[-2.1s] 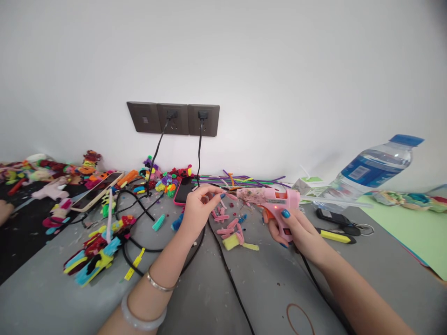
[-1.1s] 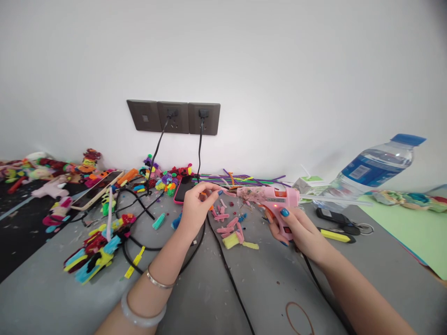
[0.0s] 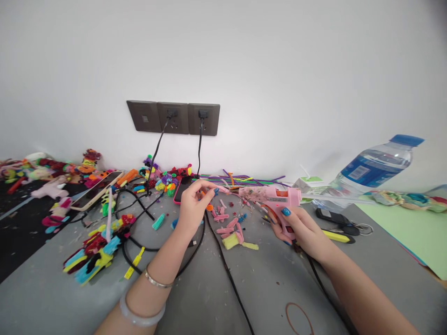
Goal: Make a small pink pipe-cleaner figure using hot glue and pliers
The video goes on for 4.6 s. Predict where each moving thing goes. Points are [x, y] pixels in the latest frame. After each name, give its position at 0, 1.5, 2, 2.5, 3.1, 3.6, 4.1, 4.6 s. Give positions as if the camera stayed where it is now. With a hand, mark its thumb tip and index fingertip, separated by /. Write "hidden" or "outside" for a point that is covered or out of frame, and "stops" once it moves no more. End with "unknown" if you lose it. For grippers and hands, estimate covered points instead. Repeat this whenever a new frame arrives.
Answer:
pink hot glue gun: [276, 197] hidden hidden outside stops
pink pipe-cleaner piece: [221, 189] [225, 192] [226, 193] [225, 192] [223, 190] [228, 195] stops
left hand: [213, 190]/[216, 190] [218, 192]/[218, 191] [218, 193]/[220, 192] [217, 192]/[219, 191] [216, 190]/[218, 190] [219, 193]/[222, 194] stops

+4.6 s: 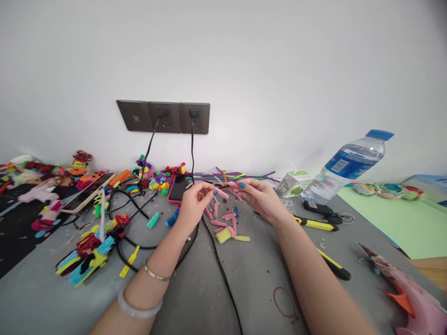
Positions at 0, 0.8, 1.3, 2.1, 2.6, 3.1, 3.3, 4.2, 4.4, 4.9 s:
pink pipe-cleaner piece: [221, 194] [223, 195] [224, 195] [226, 202] stops
pink pipe-cleaner piece: [235, 190] [233, 195] [231, 196] [229, 197] stops
left hand: [213, 192]/[216, 192] [215, 192]/[217, 192] [215, 193]/[217, 193] [219, 199]/[222, 200] [219, 200]/[222, 201] [221, 199]/[222, 203] [221, 200]/[222, 204] [221, 200]/[224, 202] [221, 200]/[224, 201] [221, 198]/[223, 198]
right hand: [240, 185]/[238, 184] [232, 196]/[233, 197] [237, 201]/[234, 203] [230, 199]/[231, 203] [228, 202]/[232, 206] [228, 203]/[231, 208] [228, 203]/[232, 208] [229, 201]/[230, 204] stops

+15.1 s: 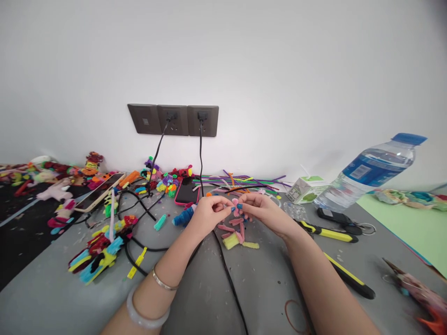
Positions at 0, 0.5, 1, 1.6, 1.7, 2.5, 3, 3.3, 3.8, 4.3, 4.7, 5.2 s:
pink pipe-cleaner piece: [235, 205] [236, 205] [235, 205] [235, 206] [235, 205] [235, 200] [232, 198] [230, 198] [228, 194] [231, 197] stops
pink pipe-cleaner piece: [237, 203] [237, 203] [236, 204] [237, 204] [237, 203] [237, 199] [233, 198] [231, 198] [230, 194] [234, 197] stops
left hand: [232, 208]/[234, 210] [232, 208]/[233, 210] [232, 208]/[233, 209] [232, 208]/[234, 209] [232, 208]/[234, 209] [230, 205]/[229, 201] [233, 210]/[229, 200] [232, 209]/[228, 200] [225, 201]/[226, 196] [230, 203]/[230, 198] [231, 203]/[231, 196] [230, 200]/[229, 195]
right hand: [236, 205]/[238, 210] [236, 205]/[237, 209] [235, 204]/[237, 209] [236, 205]/[237, 209] [236, 205]/[238, 209] [238, 198]/[240, 203] [235, 195]/[238, 200] [232, 196]/[234, 201] [232, 199]/[235, 202] [235, 198]/[235, 193] [237, 197]/[236, 193] [239, 197]/[237, 193]

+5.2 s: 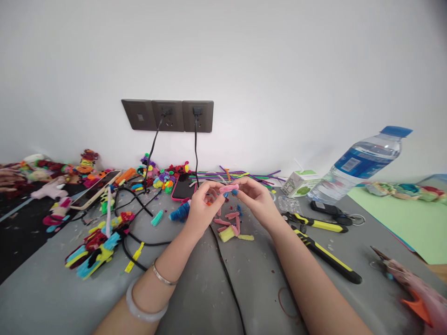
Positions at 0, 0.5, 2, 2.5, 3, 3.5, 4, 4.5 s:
turquoise pipe-cleaner piece: [157, 218] [157, 218] [157, 218] [152, 220] [201, 192] [227, 192] stops
left hand: [225, 194]/[224, 189] [224, 191]/[224, 190] [220, 194]/[222, 193] [29, 131]/[16, 134] [228, 210]/[228, 209] [225, 197]/[224, 193] [228, 192]/[224, 191] [229, 193]/[220, 194]
right hand: [233, 190]/[232, 187] [234, 190]/[233, 188] [237, 189]/[233, 181] [162, 214]/[154, 222] [207, 194]/[208, 194] [229, 198]/[227, 191] [230, 193]/[233, 192] [229, 197]/[229, 199]

